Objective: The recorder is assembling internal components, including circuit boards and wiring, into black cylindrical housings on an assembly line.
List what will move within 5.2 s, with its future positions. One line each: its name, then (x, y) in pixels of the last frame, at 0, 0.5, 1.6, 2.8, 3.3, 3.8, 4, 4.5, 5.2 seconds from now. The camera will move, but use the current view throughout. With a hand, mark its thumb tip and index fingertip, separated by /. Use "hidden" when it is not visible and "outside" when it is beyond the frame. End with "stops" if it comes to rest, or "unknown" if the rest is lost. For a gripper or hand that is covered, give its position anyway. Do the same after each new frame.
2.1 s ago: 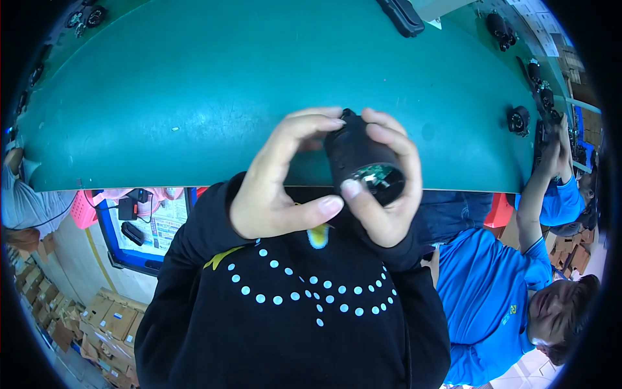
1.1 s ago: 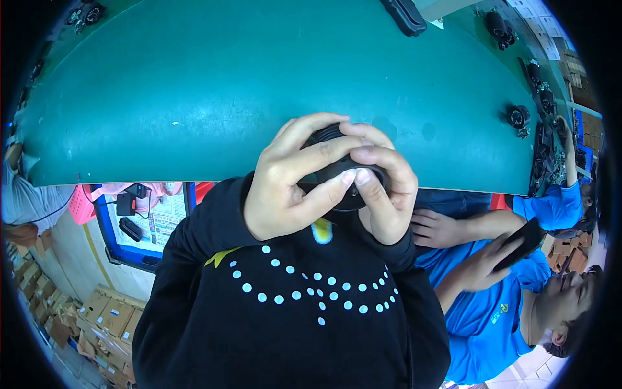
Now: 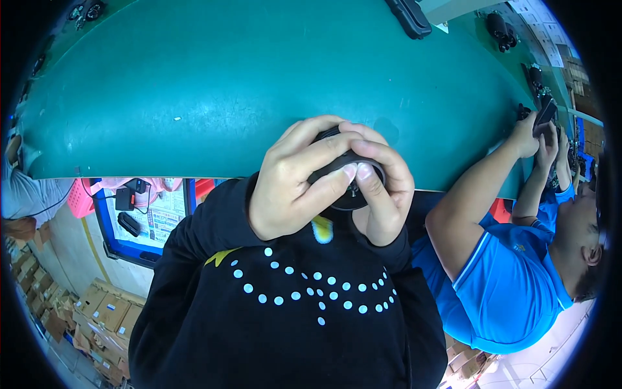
black cylindrical housing: hidden hidden hidden (149, 203) (231, 254) (375, 253) (304, 223) (257, 187) (316, 158)
larger green circuit board: hidden hidden hidden (465, 131) (404, 207) (419, 200) (381, 181) (363, 167) (383, 123)
small wired circuit board: hidden hidden hidden hidden (396, 84) (433, 88) (404, 46) hidden hidden

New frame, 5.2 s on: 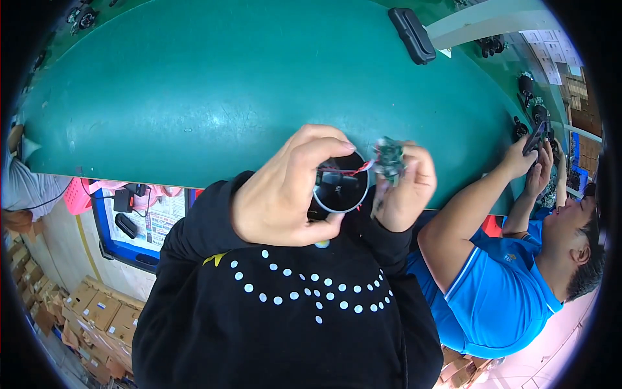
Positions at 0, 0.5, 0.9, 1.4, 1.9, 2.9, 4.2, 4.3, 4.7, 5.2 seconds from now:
black cylindrical housing: (337, 183) (349, 183) (345, 183) (336, 190) (328, 191) (338, 187) (342, 199) (340, 201) (348, 205) (347, 206)
larger green circuit board: (389, 159) (377, 182) hidden hidden hidden (342, 183) hidden hidden hidden hidden
small wired circuit board: hidden (379, 246) (376, 235) (369, 236) (364, 237) (377, 240) hidden hidden hidden hidden
left hand: (341, 199)/(350, 154) (349, 183)/(366, 143) (349, 186)/(370, 152) (341, 198)/(354, 162) (325, 205)/(347, 170) (346, 201)/(349, 157) (345, 206)/(348, 178) (344, 207)/(346, 180) (345, 201)/(352, 183) (327, 221)/(356, 180)
right hand: (407, 160)/(387, 155) (384, 184)/(382, 169) (344, 182)/(360, 173) (337, 196)/(345, 180) (337, 203)/(343, 188) (347, 254)/(372, 235) (348, 205)/(351, 199) (341, 207)/(344, 201) (346, 211)/(346, 206) (356, 218)/(352, 211)

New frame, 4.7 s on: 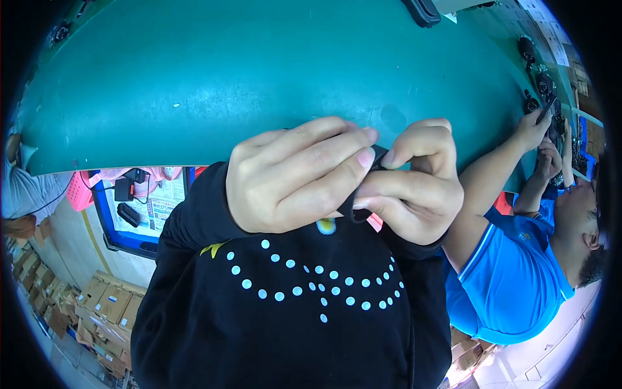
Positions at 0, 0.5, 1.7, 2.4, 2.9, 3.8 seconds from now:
black cylindrical housing: (358, 183) (358, 184) (357, 171) (361, 171) (371, 164) (378, 174)
larger green circuit board: hidden hidden (357, 165) (362, 163) (371, 162) (379, 170)
left hand: (353, 177)/(363, 150) (328, 208)/(368, 146) (362, 185)/(346, 174) (364, 180)/(351, 177) (357, 169)/(358, 170) (359, 171)/(371, 175)
right hand: (354, 192)/(354, 185) (370, 202)/(364, 192) (342, 259)/(356, 176) (358, 253)/(360, 184) (360, 195)/(389, 105) (360, 201)/(382, 115)

